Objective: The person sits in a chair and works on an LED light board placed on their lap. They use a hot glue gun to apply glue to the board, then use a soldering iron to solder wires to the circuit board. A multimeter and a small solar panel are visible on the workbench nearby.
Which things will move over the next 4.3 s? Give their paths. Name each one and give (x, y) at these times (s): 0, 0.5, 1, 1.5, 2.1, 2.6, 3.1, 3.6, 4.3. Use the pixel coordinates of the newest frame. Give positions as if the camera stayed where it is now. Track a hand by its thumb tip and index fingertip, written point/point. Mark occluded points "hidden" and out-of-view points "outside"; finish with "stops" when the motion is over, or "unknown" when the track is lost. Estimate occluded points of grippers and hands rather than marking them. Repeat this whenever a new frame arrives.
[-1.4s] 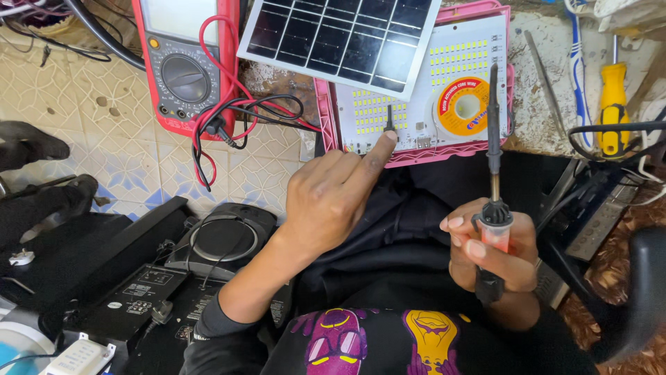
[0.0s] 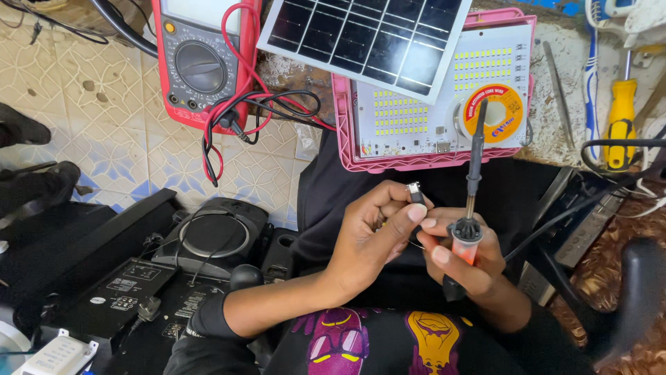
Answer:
soldering iron: (467, 229) (507, 240) (585, 247) (580, 255) (590, 259) (584, 238) (590, 243) (602, 251) (610, 259)
black USB plug stub: (417, 197) (397, 169) (394, 162) (391, 159) (389, 157) (388, 158) (387, 157) (390, 162) (389, 166)
piece of solder wire: (413, 244) (396, 217) (384, 214) (377, 209) (373, 206) (373, 209) (374, 207) (378, 210) (379, 212)
left hand: (418, 208)/(425, 206) (399, 182)/(405, 196) (400, 177)/(392, 198) (393, 174)/(400, 186) (394, 174)/(375, 202) (394, 174)/(376, 201) (392, 173)/(389, 196) (395, 178)/(383, 201) (394, 181)/(383, 204)
right hand: (431, 253)/(434, 233) (463, 255)/(480, 261) (555, 301)/(520, 246) (540, 289)/(519, 254) (540, 282)/(522, 247) (551, 244)/(524, 242) (543, 249)/(529, 247) (567, 253)/(536, 263) (571, 268)/(541, 266)

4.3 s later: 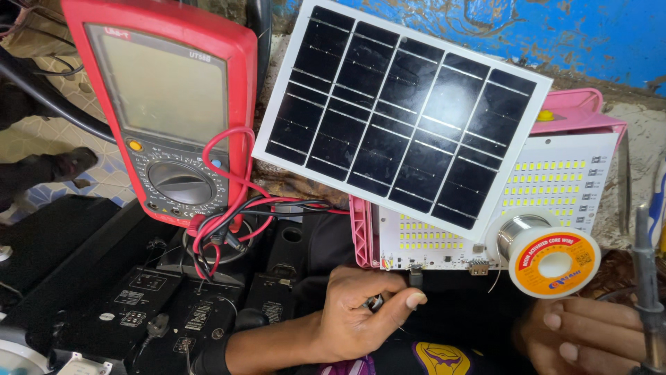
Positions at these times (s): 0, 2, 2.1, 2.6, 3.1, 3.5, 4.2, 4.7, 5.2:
soldering iron: (655, 365) outside outside outside outside outside outside outside outside
black USB plug stub: (415, 279) (413, 282) (413, 280) (449, 333) (450, 288) (445, 276) (446, 295) stops
piece of solder wire: (402, 329) hidden hidden hidden hidden hidden outside outside outside
left hand: (420, 294)/(405, 310) (417, 298)/(414, 305) (417, 300)/(415, 306) (451, 339)/(430, 332) (412, 262)/(430, 273) (410, 280)/(443, 279) outside outside outside
right hand: (608, 370)/(570, 346) outside/(568, 370) outside outside outside outside outside outside outside

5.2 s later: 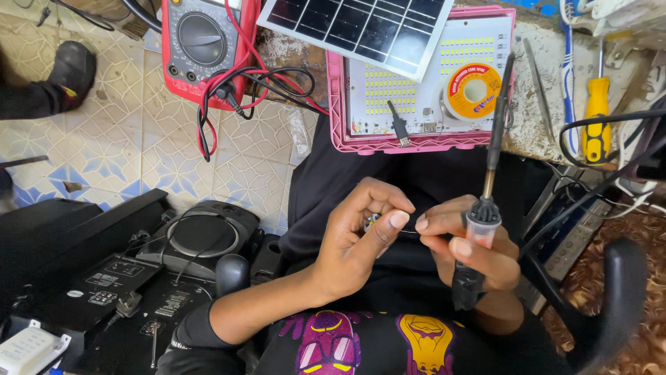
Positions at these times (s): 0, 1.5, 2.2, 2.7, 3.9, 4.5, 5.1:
soldering iron: (485, 211) (499, 211) (502, 209) (509, 202) stops
left hand: (400, 211)/(410, 204) (392, 142)/(388, 128) (386, 140)/(390, 123) (384, 128)/(401, 115) (383, 146)/(395, 108) (399, 148)/(387, 116) (394, 151)/(387, 111)
right hand: (426, 238)/(450, 241) (450, 235)/(447, 232) (446, 229)/(471, 234) (446, 222)/(480, 231) (447, 221)/(479, 232) (445, 218)/(480, 230) (448, 224)/(481, 232)

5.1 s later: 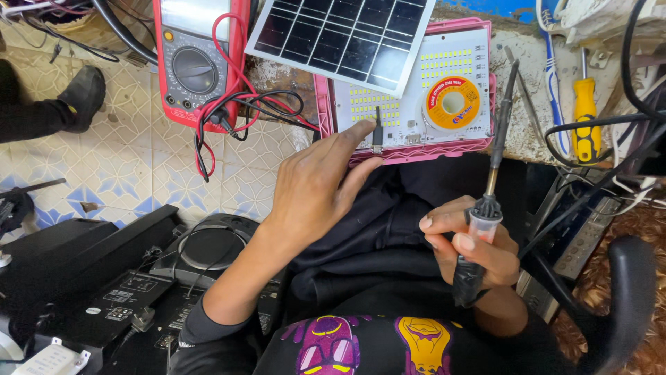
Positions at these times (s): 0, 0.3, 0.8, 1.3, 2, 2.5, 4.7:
soldering iron: (486, 208) (483, 206) (470, 204) (460, 205) (482, 196) (538, 222) (564, 100)
piece of solder wire: hidden (363, 179) (387, 229) (390, 231) (378, 183) (368, 168) hidden
left hand: (378, 162)/(369, 125) (349, 170)/(361, 147) (368, 212)/(380, 199) (379, 215)/(389, 204) (374, 187)/(374, 188) (363, 170)/(361, 176) (376, 174)/(370, 180)
right hand: (435, 230)/(463, 237) (430, 228)/(457, 235) (406, 234)/(432, 230) (410, 226)/(412, 229) (425, 233)/(445, 229) (515, 297)/(527, 253) (590, 137)/(587, 146)

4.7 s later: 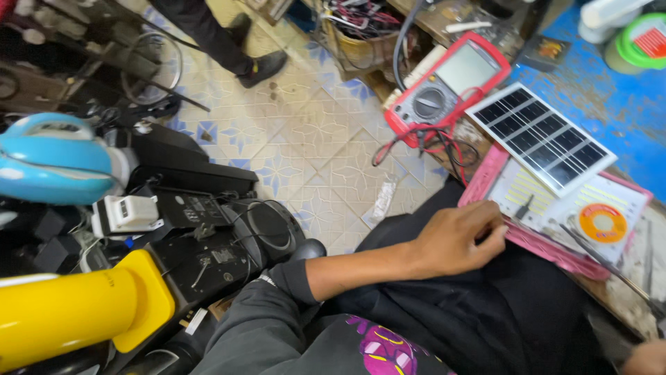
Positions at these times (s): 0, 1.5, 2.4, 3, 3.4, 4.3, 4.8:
soldering iron: (656, 306) (596, 272) (592, 267) (590, 266) stops
left hand: (505, 228)/(495, 230) (500, 212)/(492, 217) stops
right hand: outside/(662, 363) (631, 297)/(634, 294) (625, 289)/(630, 287) (621, 288)/(626, 286) stops

